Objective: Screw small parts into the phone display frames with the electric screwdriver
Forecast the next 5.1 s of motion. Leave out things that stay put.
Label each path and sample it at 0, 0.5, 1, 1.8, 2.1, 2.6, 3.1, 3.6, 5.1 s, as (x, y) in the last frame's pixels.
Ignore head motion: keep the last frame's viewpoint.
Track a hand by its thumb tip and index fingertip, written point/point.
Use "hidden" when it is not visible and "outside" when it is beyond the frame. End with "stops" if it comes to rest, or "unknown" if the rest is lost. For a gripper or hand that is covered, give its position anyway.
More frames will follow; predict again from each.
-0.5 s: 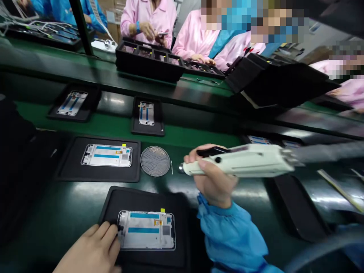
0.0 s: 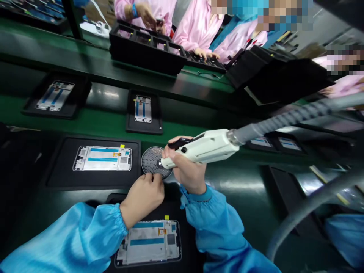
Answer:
white electric screwdriver: (202, 149) (220, 150) (183, 148) (202, 147) (192, 214) (166, 226) (158, 231) (149, 234) hidden
phone display frame with blue strips: (148, 242) (148, 242) (148, 242) (148, 242) (149, 232) (148, 233) (147, 233) (147, 234) (168, 264)
left hand: (155, 186)/(155, 187) (151, 188)/(152, 189) (147, 242)/(147, 218) outside/(150, 230) (145, 252)/(146, 220) (146, 255)/(146, 220) (146, 254)/(147, 220) (146, 255)/(146, 222) (146, 267)/(165, 263)
right hand: (173, 152)/(175, 143) (184, 152)/(186, 145) (158, 151)/(160, 144) (174, 152)/(176, 143) (188, 208)/(188, 189) (168, 215)/(165, 202) (164, 216)/(161, 204) (162, 217)/(160, 205) (306, 219)/(312, 199)

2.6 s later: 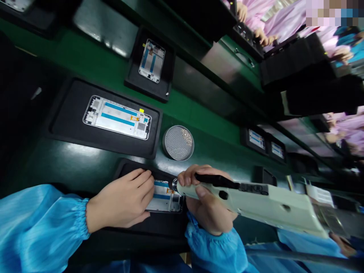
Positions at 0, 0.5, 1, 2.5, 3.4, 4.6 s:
white electric screwdriver: (250, 201) (235, 205) (219, 205) hidden hidden hidden
phone display frame with blue strips: (156, 196) (155, 196) (155, 196) (180, 223) (176, 237) (184, 218)
left hand: (152, 212)/(155, 185) (152, 211)/(155, 185) (152, 212)/(154, 187) (158, 222)/(175, 221) (168, 212)/(171, 204) (163, 226)/(175, 218)
right hand: (200, 186)/(203, 174) (195, 187)/(198, 175) (193, 187)/(197, 176) outside (356, 212)/outside (351, 211)/outside

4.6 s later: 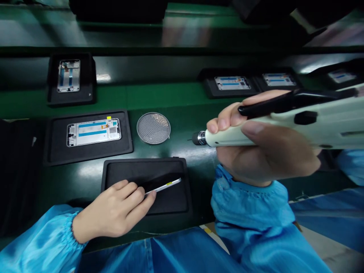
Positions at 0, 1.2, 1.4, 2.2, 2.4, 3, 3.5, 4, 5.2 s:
white electric screwdriver: (293, 125) (194, 126) stops
phone display frame with blue strips: (155, 190) outside outside outside outside outside outside outside (121, 255)
left hand: (140, 202)/(153, 193) (106, 250)/(116, 265) (99, 253)/(109, 268) (101, 246)/(109, 258) (101, 246)/(108, 259) (103, 241)/(109, 253) (106, 237)/(112, 247) (110, 232)/(113, 241) (117, 216)/(117, 221)
right hand: (243, 124)/(254, 103) (151, 267)/(143, 265) (143, 268)/(132, 269) (138, 258)/(129, 254) (138, 257)/(130, 252) (139, 253)/(130, 251) (141, 243)/(133, 243) (145, 236)/(132, 234) (157, 225)/(137, 208)

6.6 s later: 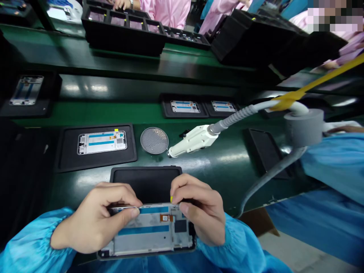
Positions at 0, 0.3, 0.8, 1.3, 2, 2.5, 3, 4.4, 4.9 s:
white electric screwdriver: (193, 140) (193, 140) (193, 140) (193, 140) (196, 140) (168, 167) (147, 171) hidden (146, 171)
phone display frame with blue strips: (147, 230) (148, 229) (147, 228) (147, 225) (144, 195) (146, 192) (143, 192) stops
left hand: (137, 207)/(140, 215) (137, 206)/(141, 214) (140, 203)/(140, 212) (141, 201)/(140, 210) (142, 180)/(143, 184) (146, 199)/(145, 192) (147, 199)/(146, 190) stops
right hand: (181, 202)/(171, 206) (182, 201)/(172, 207) (177, 201)/(167, 205) (176, 199)/(166, 202) (181, 146)/(183, 133) (211, 176)/(161, 157) (165, 169)/(150, 163) unknown

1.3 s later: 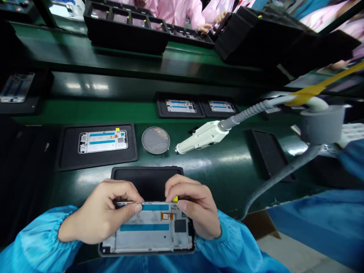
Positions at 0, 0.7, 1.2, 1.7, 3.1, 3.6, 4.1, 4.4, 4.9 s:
white electric screwdriver: (202, 136) (198, 141) (170, 169) (148, 172) hidden (148, 172) (164, 145) (174, 127) (161, 122)
phone display frame with blue strips: (147, 227) (144, 196) (147, 193) (143, 192) (142, 192) (143, 193) (145, 192) stops
left hand: (141, 203)/(140, 211) (143, 180)/(144, 185) (146, 200)/(146, 192) (147, 200)/(147, 191) (145, 198)/(148, 189) (147, 199)/(148, 189) (145, 200)/(148, 190) (150, 180)/(153, 170) (154, 168)/(156, 157)
right hand: (177, 201)/(167, 204) (183, 146)/(185, 133) (215, 180)/(162, 158) (167, 171)/(151, 164) unknown

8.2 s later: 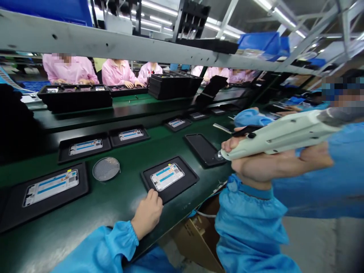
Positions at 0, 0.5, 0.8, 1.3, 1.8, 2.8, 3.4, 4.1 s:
white electric screwdriver: (279, 136) (224, 137) (197, 137) (158, 138) (161, 137) (109, 190) (108, 191) (109, 193)
phone display frame with blue strips: (167, 176) (185, 182) stops
black foam tray: (169, 179) (185, 185) stops
phone display frame with blue strips: (85, 146) (85, 146) (83, 154) (77, 157) (67, 173) (106, 228) stops
black foam tray: (85, 148) (85, 148) (81, 154) (76, 159) (66, 177) (116, 234) stops
left hand: (160, 206)/(159, 203) (152, 189)/(149, 183) (63, 161)/(57, 158) (47, 167)/(41, 167) (12, 203)/(11, 203) (119, 243)/(116, 222) stops

